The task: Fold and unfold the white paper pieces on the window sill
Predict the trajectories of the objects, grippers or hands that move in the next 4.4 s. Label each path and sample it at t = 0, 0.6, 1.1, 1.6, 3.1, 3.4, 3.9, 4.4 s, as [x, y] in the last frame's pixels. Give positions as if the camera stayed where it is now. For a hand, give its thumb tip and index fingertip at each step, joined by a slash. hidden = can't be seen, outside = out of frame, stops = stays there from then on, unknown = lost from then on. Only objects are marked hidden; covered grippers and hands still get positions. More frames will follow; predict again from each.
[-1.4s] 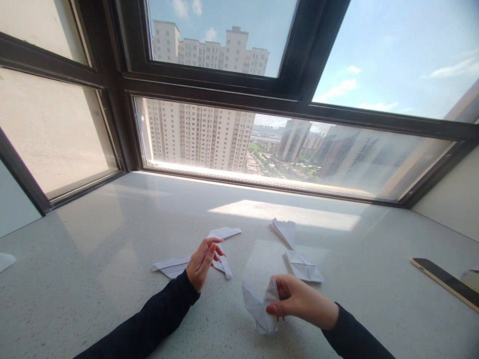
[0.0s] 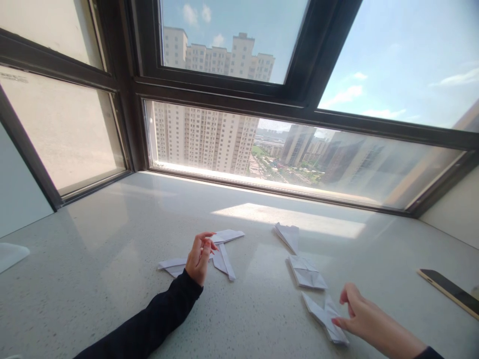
white trapezoid folded paper: [224, 262] [225, 261] [225, 260] [238, 252] [234, 269] [239, 264] [242, 265] [238, 262]
white trapezoid folded paper: [228, 236] [227, 236] [217, 234] [211, 245] [226, 249] [231, 260] [234, 256] [235, 259]
left hand: [209, 242]/[214, 236] [211, 246]/[215, 239] [216, 250]/[222, 245] [214, 250]/[220, 243] [224, 252]/[228, 252] [239, 281]/[241, 262] [241, 288]/[241, 257] [237, 276]/[240, 269]
right hand: [338, 317]/[345, 305] [224, 279]/[232, 267] [235, 272]/[234, 269] [255, 249]/[252, 247] [251, 265]/[249, 246] [253, 260]/[251, 242] [258, 261]/[257, 247] [248, 259]/[258, 237]

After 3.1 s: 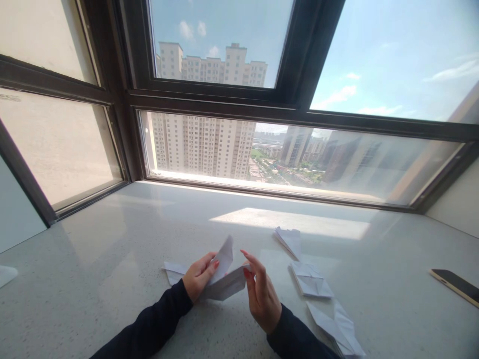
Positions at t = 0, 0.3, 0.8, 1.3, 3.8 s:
white trapezoid folded paper: [227, 284] [231, 278] [235, 279] [232, 275] [232, 276]
white trapezoid folded paper: [222, 259] [227, 271] [230, 267] [232, 271] [232, 276]
white trapezoid folded paper: [176, 273] [176, 273] [176, 273] [176, 273] [234, 281]
left hand: [219, 263]/[225, 263] [236, 295]/[238, 273] [238, 303]/[239, 267] [235, 289]/[238, 280] unknown
right hand: [249, 276]/[245, 255] [250, 271]/[248, 251] [256, 271]/[254, 256] [245, 269]/[255, 245] [230, 281]/[229, 269]

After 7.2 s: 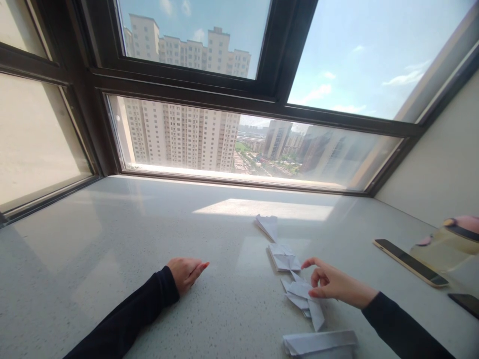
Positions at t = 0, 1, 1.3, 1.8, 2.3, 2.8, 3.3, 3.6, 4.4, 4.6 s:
right hand: [309, 293]/[302, 272] [315, 293]/[321, 297] [311, 290]/[316, 291] [309, 309]/[307, 270] [298, 298]/[306, 267] [314, 301]/[309, 266] [320, 309]/[309, 266] [317, 311]/[307, 271] [311, 299]/[308, 272] [312, 292]/[309, 265]

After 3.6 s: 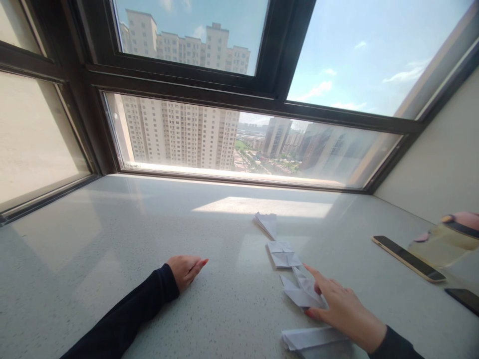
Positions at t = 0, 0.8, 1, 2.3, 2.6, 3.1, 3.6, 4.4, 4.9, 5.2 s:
bunch of white origami boats: [302, 291] [301, 288] [301, 290] [304, 290] [304, 290] [304, 290] [304, 290] [272, 278] [223, 279] [223, 279]
white trapezoid folded paper: [316, 343] [316, 343] [316, 343] [316, 343] [316, 343] [316, 343] [316, 343] [264, 304] [225, 309] [225, 309]
white triangular folded paper: [267, 225] [267, 225] [267, 225] [267, 225] [267, 225] [267, 225] [267, 225] [267, 225] [260, 221] [256, 228]
white square folded paper: [284, 255] [284, 255] [284, 255] [284, 255] [284, 255] [284, 255] [284, 255] [284, 255] [269, 248] [266, 252]
right hand: [315, 306]/[305, 267] [309, 295]/[306, 268] [311, 288]/[307, 261] unknown

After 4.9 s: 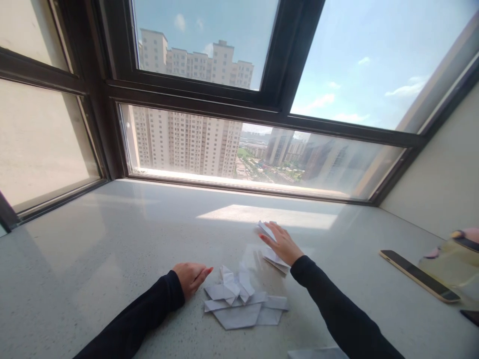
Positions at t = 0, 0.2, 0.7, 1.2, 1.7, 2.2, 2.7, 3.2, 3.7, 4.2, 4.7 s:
bunch of white origami boats: [232, 285] [232, 285] [232, 285] [232, 285] [217, 288] [203, 254] [209, 255] [210, 257] [209, 261] [208, 260] [212, 258]
white trapezoid folded paper: [237, 312] [237, 312] [237, 312] [237, 312] [201, 314] [201, 270] [226, 280] [223, 281] [221, 282] [222, 283] [220, 275]
white triangular folded paper: [266, 231] [261, 238] [228, 255] [228, 255] [228, 253] [230, 244] stops
white square folded paper: [275, 259] [272, 263] [250, 276] [252, 278] [240, 271] [240, 279] [236, 260] [234, 265] [238, 272] [244, 264] [241, 267]
left hand: [210, 270]/[199, 286] [210, 269]/[199, 285] [209, 267]/[198, 284] [207, 264]/[197, 279] [219, 300]/[218, 272] [204, 265]/[201, 245] [212, 273]/[213, 249] [209, 276]/[213, 270] [213, 274]/[214, 251] [210, 271]/[212, 252] [207, 272]/[219, 259]
right hand: [261, 238]/[263, 227] [258, 247]/[258, 237] outside/[287, 276] [271, 324]/[263, 264] [228, 285]/[227, 259] [245, 257]/[244, 240] [238, 285]/[243, 251] [240, 271]/[240, 259] [235, 283]/[232, 253] [240, 278]/[243, 245] [239, 279]/[232, 257]

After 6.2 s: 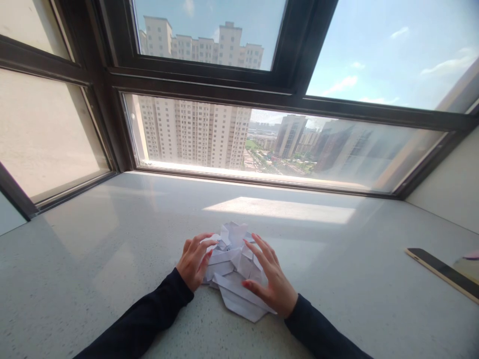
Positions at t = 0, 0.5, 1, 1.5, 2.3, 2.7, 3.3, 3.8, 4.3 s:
left hand: [208, 254]/[217, 246] [223, 279]/[224, 252] [219, 266]/[224, 249] [221, 274]/[221, 249] [218, 266]/[224, 245] [220, 272]/[225, 250] [222, 277]/[224, 249] [206, 258]/[223, 247] [220, 266]/[221, 246]
right hand: [242, 285]/[246, 244] [246, 269]/[247, 244] [247, 270]/[250, 241] [240, 282]/[240, 250] [253, 266]/[253, 239] [237, 312]/[234, 258] [250, 271]/[244, 249] [240, 297]/[238, 253] [244, 275]/[247, 248]

